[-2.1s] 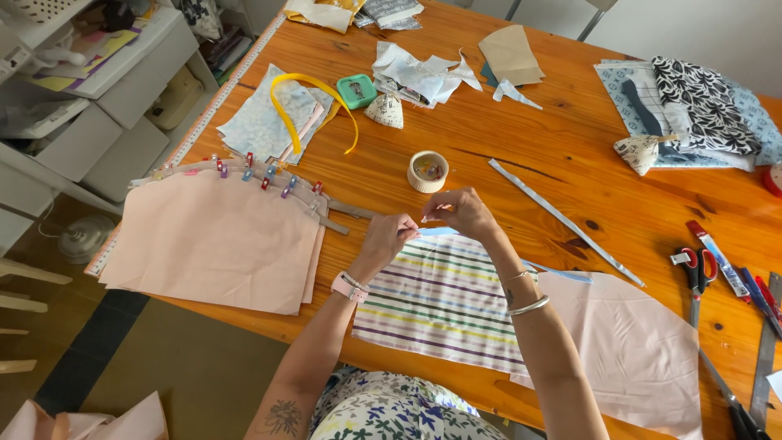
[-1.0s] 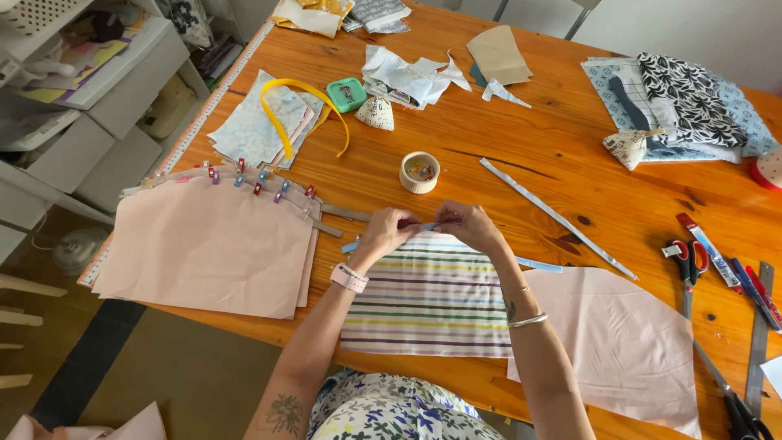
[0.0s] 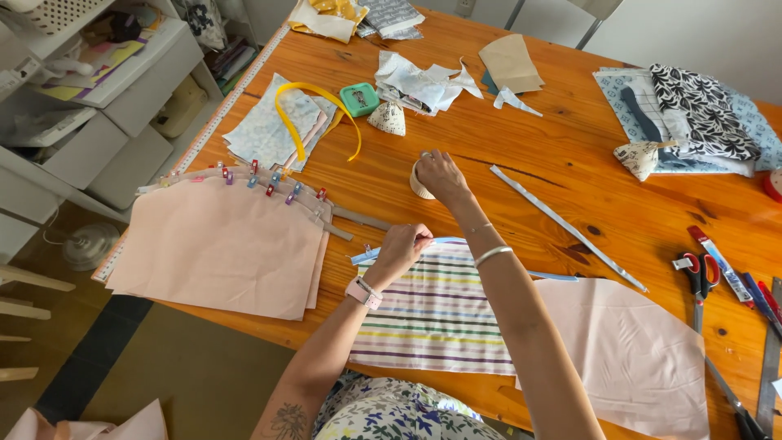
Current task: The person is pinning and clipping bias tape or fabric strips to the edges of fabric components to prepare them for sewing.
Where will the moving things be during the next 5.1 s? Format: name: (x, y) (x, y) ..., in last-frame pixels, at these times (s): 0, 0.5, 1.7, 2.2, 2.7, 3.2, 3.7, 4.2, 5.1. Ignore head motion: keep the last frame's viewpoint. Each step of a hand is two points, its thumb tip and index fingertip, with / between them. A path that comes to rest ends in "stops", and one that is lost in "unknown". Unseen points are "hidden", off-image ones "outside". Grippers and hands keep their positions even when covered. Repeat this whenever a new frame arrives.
left hand: (432, 242)/(433, 240) (437, 245)/(435, 244) (439, 243)/(440, 238) (441, 237)/(442, 238) (440, 240)/(442, 236) (445, 242)/(443, 236) (440, 238)/(440, 232) (443, 241)/(444, 236) (449, 239)/(451, 235)
right hand: (425, 169)/(425, 170) (440, 236)/(441, 229) (455, 241)/(458, 243) (452, 220)/(455, 218) (429, 170)/(434, 167) (454, 230)/(467, 221) (462, 243)/(460, 226) (466, 241)/(468, 239) (433, 171)/(436, 173)

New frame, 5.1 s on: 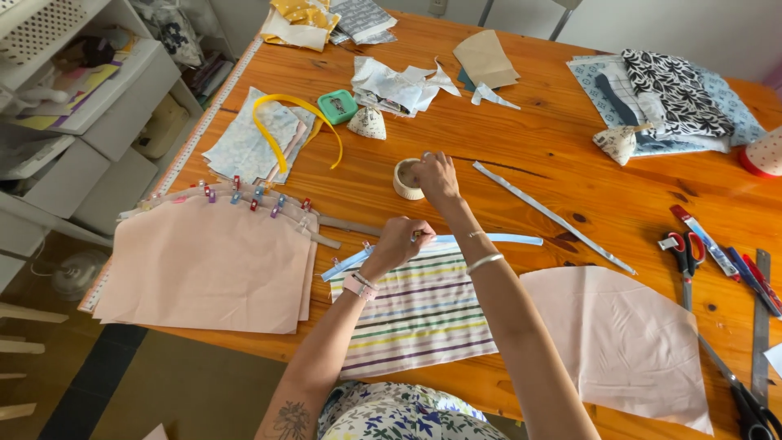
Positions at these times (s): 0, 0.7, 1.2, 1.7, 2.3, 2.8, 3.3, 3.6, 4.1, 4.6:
pale orange sewing clip: hidden hidden hidden hidden hidden hidden hidden hidden (431, 180) (453, 232)
left hand: (434, 239)/(435, 235) (437, 240)/(435, 235) (441, 238)/(440, 239) (439, 246)/(433, 224) (441, 242)/(440, 234) (447, 239)/(448, 234) (448, 238)/(448, 231) (450, 239)/(450, 233) stops
right hand: (414, 173)/(417, 175) (443, 219)/(439, 220) (453, 223)/(444, 220) (461, 238)/(460, 232) (470, 243)/(473, 237) (459, 220)/(457, 214) (411, 169)/(421, 166) (410, 183)/(409, 179) (431, 175)/(431, 171) (453, 222)/(457, 222)

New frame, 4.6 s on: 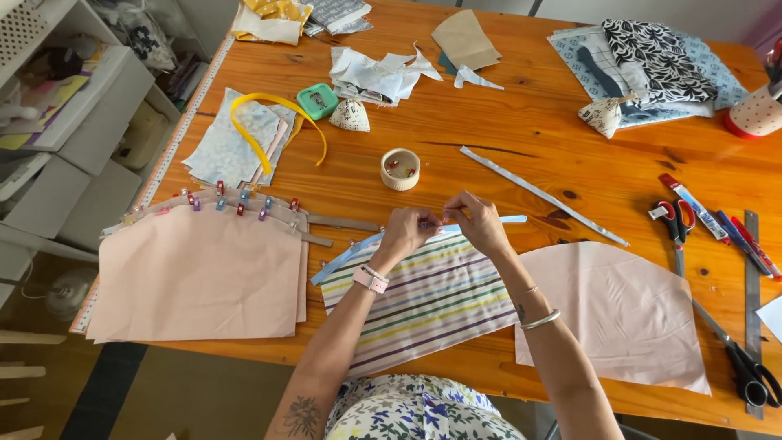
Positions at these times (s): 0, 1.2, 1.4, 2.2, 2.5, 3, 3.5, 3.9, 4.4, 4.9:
striped fabric panel: (420, 299) (415, 293) (415, 292) (410, 302) (409, 302) (414, 302) (415, 301) (430, 292) (438, 277) (405, 287)
light blue tape strip: (445, 229) (444, 220) (454, 218) (390, 229) (389, 230) (392, 233) (395, 232) (432, 221) (458, 216) (458, 216)
single pink fabric panel: (608, 313) (608, 313) (608, 313) (608, 313) (608, 313) (608, 313) (608, 313) (598, 331) (566, 307) (461, 292)
pale orange sewing clip: (442, 220) hidden hidden hidden hidden hidden hidden hidden (508, 220) (508, 220)
orange sewing clip: hidden hidden hidden hidden hidden (465, 216) (533, 242) stops
left hand: (441, 232)/(441, 225) (449, 225)/(446, 219) (458, 221)/(456, 218) (452, 221)/(448, 224) (448, 218)/(448, 218) (460, 226)/(458, 225) (463, 227)/(461, 226) (492, 251)/(487, 218) (485, 225)/(508, 217) (413, 231)/(403, 233)
right hand: (442, 210)/(446, 210) (469, 229)/(471, 221) (470, 222)/(473, 218) (387, 172)/(384, 167) (389, 170)/(384, 167) (469, 210)/(466, 202) (478, 219)/(466, 193) (567, 276)/(568, 262) (574, 241)/(557, 248) (509, 243)/(503, 237)

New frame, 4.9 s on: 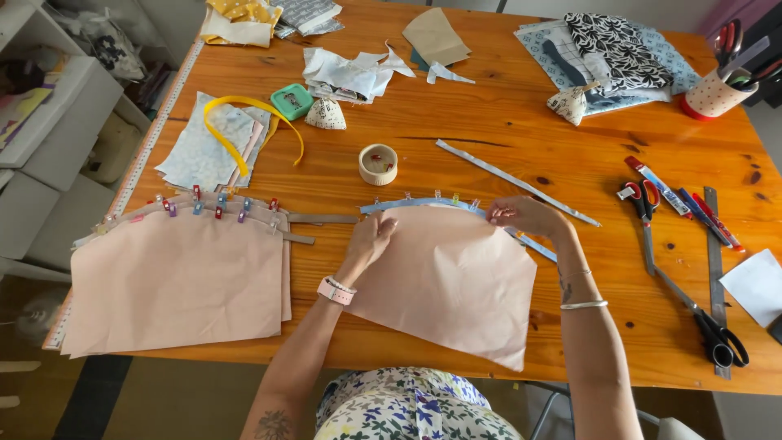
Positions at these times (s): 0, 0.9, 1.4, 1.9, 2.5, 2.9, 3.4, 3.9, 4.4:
striped fabric panel: (391, 274) (351, 291) (348, 288) hidden hidden hidden hidden hidden hidden
light blue tape strip: (440, 202) (379, 210) (532, 245) (536, 246) (533, 244) (534, 243) (535, 243) (534, 242) (527, 236)
single pink fabric panel: (446, 275) (440, 265) (420, 263) (421, 262) (420, 258) (420, 259) (422, 259) (422, 259) (417, 264)
clear pink sewing clip: (376, 200) (376, 200) (376, 200) (376, 200) (376, 200) (360, 201) (363, 194) (360, 201) hidden
left hand: (397, 221)/(387, 225) (378, 225)/(372, 225) (367, 223)/(362, 213) (368, 208)/(366, 211) (370, 207)/(367, 210) (369, 209)/(367, 205) (370, 211)/(367, 208) (368, 210)/(365, 209) (385, 218)/(375, 205)
right hand: (489, 226)/(484, 221) (456, 205)/(458, 200) (440, 205)/(447, 201) (439, 203)/(449, 202) (426, 189)/(434, 176) (364, 196)/(365, 194) (363, 187)/(364, 182) (365, 198)/(363, 187) (395, 206)/(389, 193)

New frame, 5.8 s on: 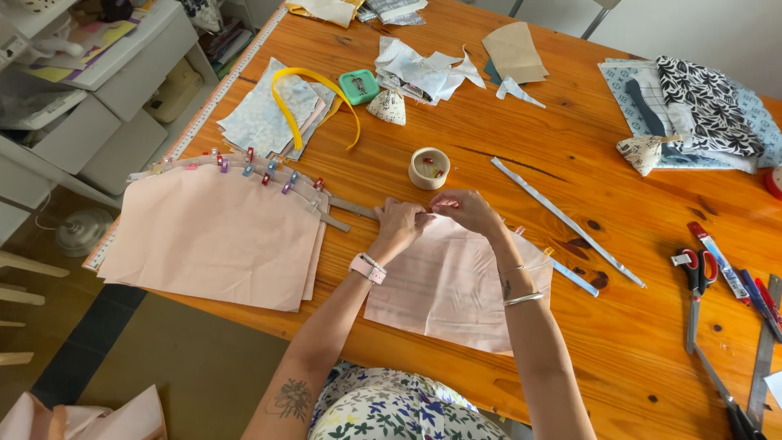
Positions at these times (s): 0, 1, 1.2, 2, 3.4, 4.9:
light blue tape strip: (575, 277) (575, 273) (577, 275) (569, 269) (563, 260) (564, 253)
left hand: (431, 219)/(426, 218) (427, 220)/(423, 215) (427, 220)/(423, 218) (444, 217)/(446, 221) (459, 219)/(455, 220) (456, 220)/(455, 220)
right hand: (430, 207)/(428, 203) (432, 201)/(430, 199) (432, 205)/(430, 201) (452, 206)/(453, 201) (463, 212)/(465, 205) (466, 207)/(465, 202)

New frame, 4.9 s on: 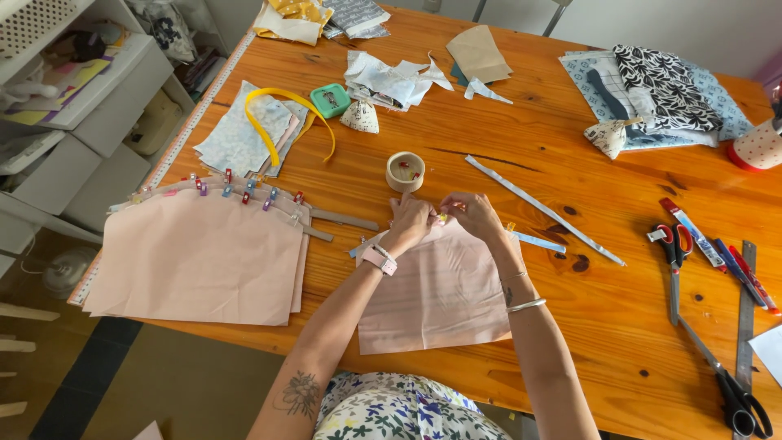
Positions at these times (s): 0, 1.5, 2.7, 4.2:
left hand: (436, 222)/(435, 222) (442, 220)/(443, 224) (457, 225)/(459, 224) (457, 229)/(464, 203)
right hand: (442, 209)/(441, 204) (456, 215)/(454, 201) (469, 218)/(473, 210) (459, 213)/(460, 208)

